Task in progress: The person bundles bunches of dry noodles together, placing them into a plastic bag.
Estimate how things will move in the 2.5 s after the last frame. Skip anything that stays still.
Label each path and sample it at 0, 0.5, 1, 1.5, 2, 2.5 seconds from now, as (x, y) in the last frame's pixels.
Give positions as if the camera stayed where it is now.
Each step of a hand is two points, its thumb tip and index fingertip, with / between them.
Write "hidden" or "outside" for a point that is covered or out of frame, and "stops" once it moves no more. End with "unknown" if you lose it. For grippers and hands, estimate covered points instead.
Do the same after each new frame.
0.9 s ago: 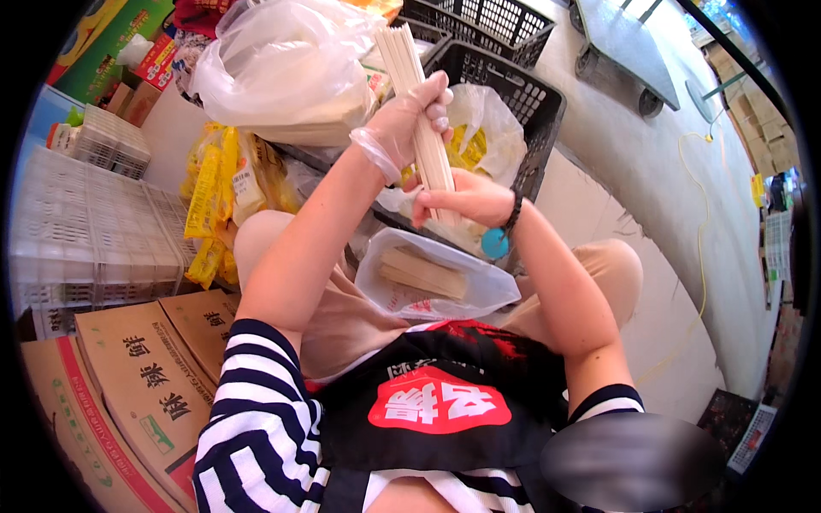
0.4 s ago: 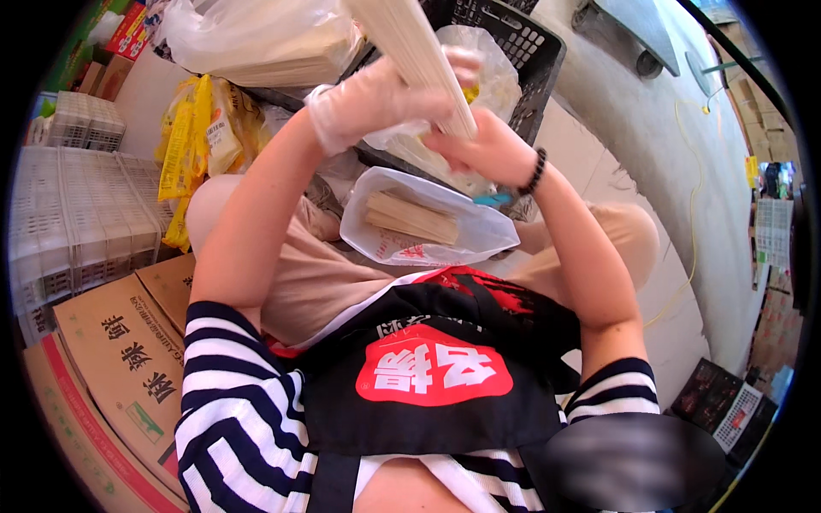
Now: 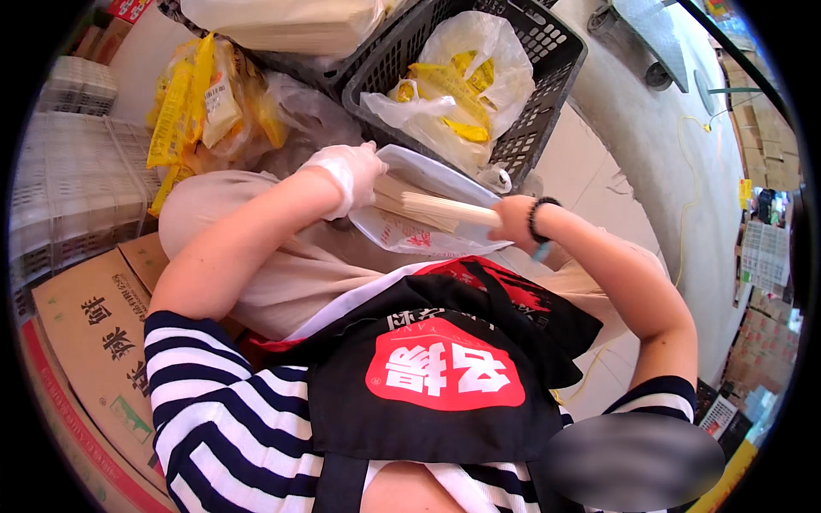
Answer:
bundle of dry noodles: (459, 212) (420, 204) hidden hidden hidden hidden
white plastic bag with red print: (430, 212) (425, 213) (448, 212) stops
clear crumpled plastic bag: (417, 126) (417, 126) (443, 145) (399, 162) stops
left hand: (369, 195)/(378, 175) (345, 196)/(360, 182) (423, 140)/(439, 103) (396, 170)/(415, 157) (406, 172)/(410, 167) (411, 172)/(411, 169)
right hand: (493, 242)/(500, 231) (429, 224)/(440, 200) (484, 117)/(480, 125) (448, 120)/(442, 121) (450, 124)/(451, 116) (453, 130)/(457, 125)

